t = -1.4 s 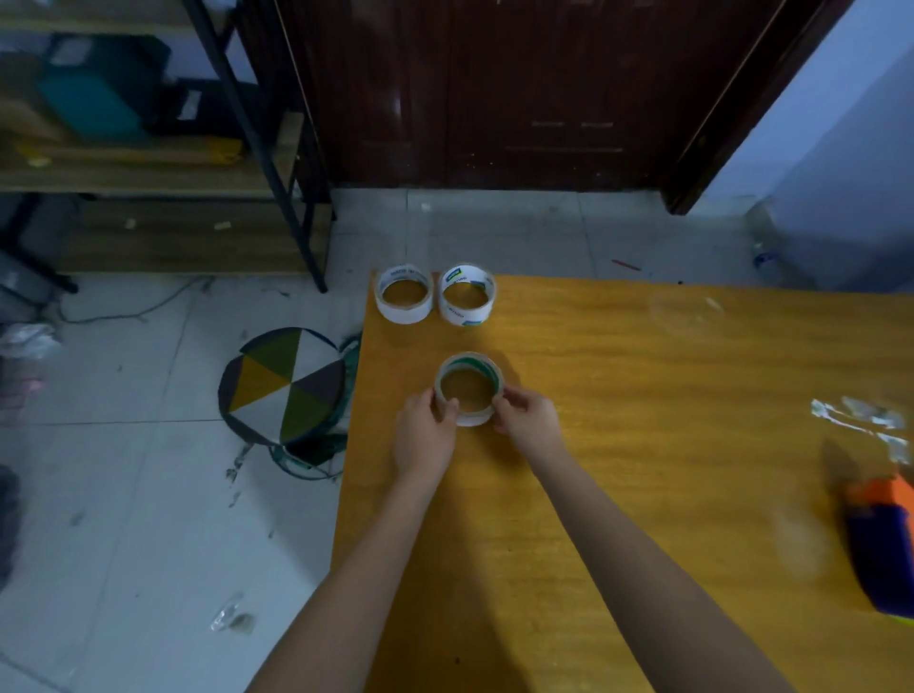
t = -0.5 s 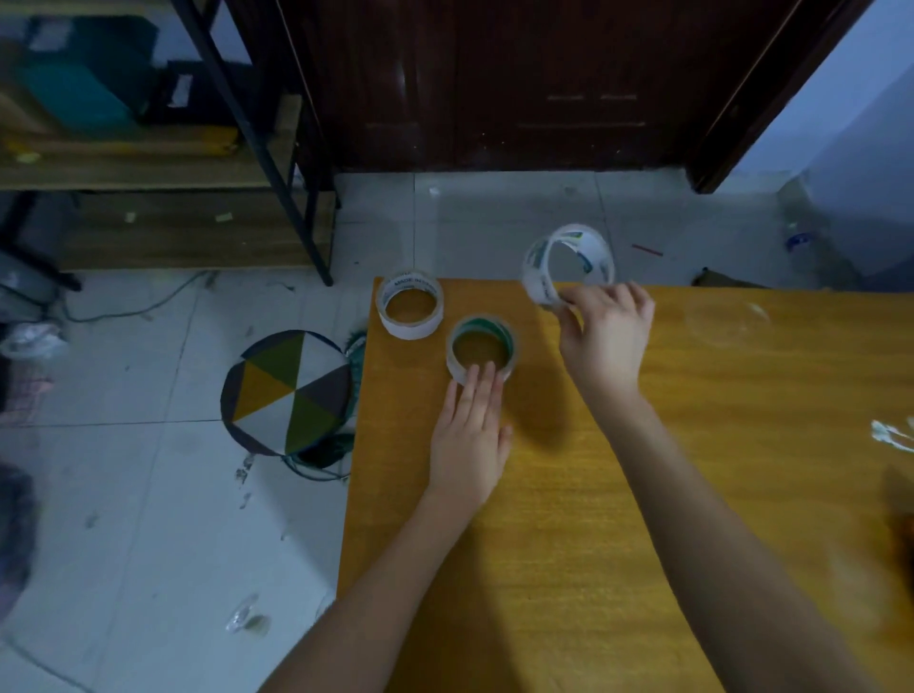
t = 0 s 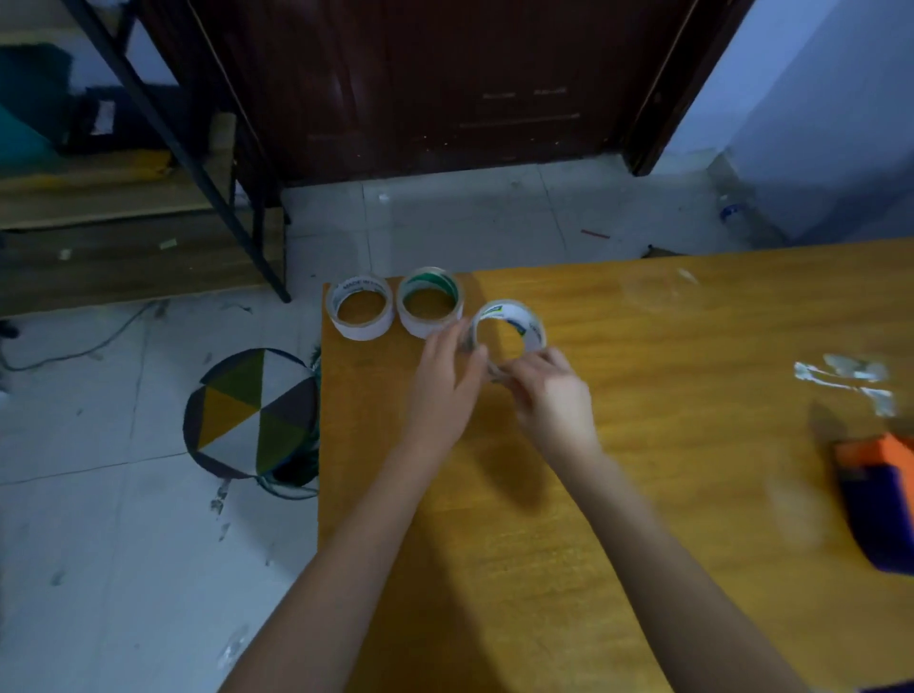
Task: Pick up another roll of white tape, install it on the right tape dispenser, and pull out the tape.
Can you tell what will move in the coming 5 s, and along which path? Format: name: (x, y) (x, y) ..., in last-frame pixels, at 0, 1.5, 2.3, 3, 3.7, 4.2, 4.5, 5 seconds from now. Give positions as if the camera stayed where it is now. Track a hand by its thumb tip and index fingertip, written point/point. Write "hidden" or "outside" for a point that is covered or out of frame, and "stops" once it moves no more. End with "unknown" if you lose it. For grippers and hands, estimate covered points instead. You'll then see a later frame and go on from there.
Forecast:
white tape roll with printed logos: (504, 337) outside outside outside outside outside outside outside
left hand: (484, 345)/(470, 315) outside outside outside outside outside outside outside
right hand: (516, 389)/(502, 373) outside outside outside outside outside outside outside

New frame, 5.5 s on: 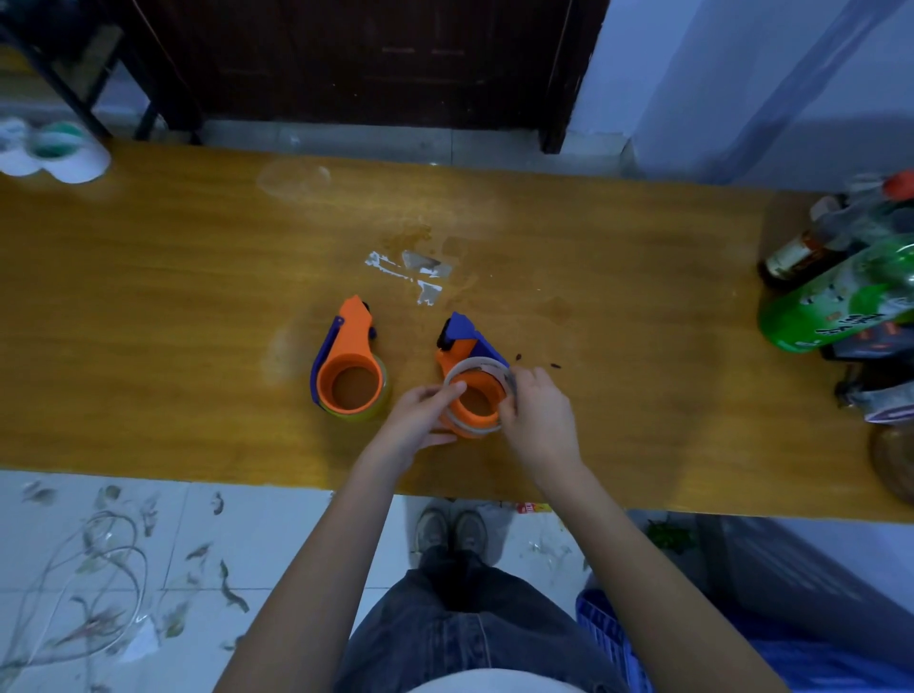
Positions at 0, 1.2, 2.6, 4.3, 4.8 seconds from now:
white tape roll with printed logos: (478, 396) (469, 414) (471, 413) (532, 406) (540, 376)
orange and blue tape dispenser: (473, 376) (479, 390) (464, 371) (493, 366) (500, 346)
left hand: (466, 381)/(451, 391) (478, 353)/(452, 336) (392, 260)/(391, 266) (471, 323)/(485, 322) (466, 333)/(476, 331)
right hand: (511, 388)/(507, 372) (469, 397)/(471, 395) (449, 410)/(449, 361) unknown

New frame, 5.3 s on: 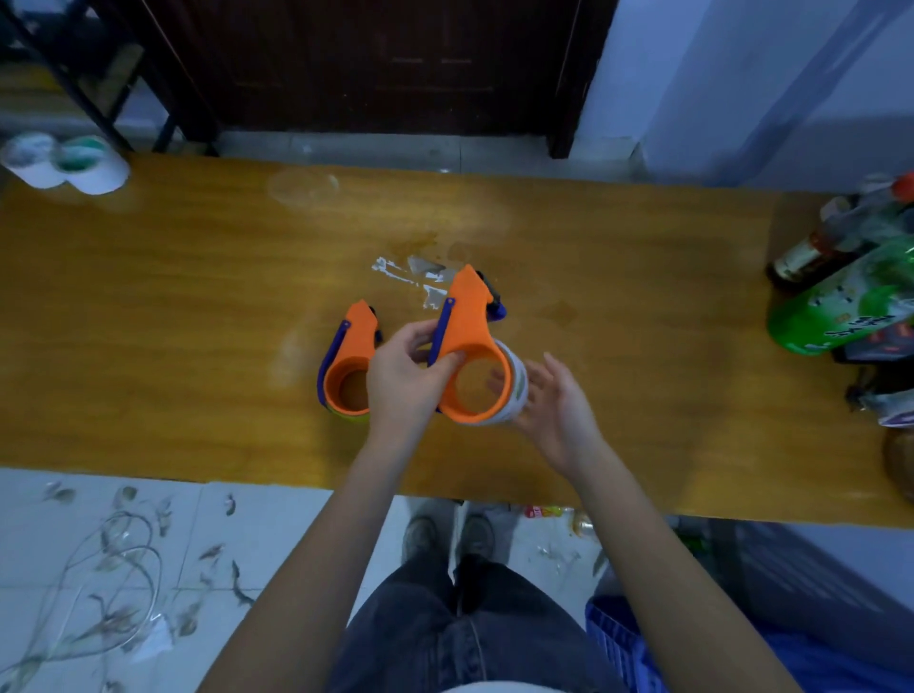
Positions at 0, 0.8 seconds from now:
white tape roll with printed logos: (484, 383) (443, 392)
orange and blue tape dispenser: (470, 347) (440, 363)
left hand: (463, 347)/(443, 321) (427, 367)/(414, 350)
right hand: (525, 360)/(497, 367) (466, 390)/(464, 409)

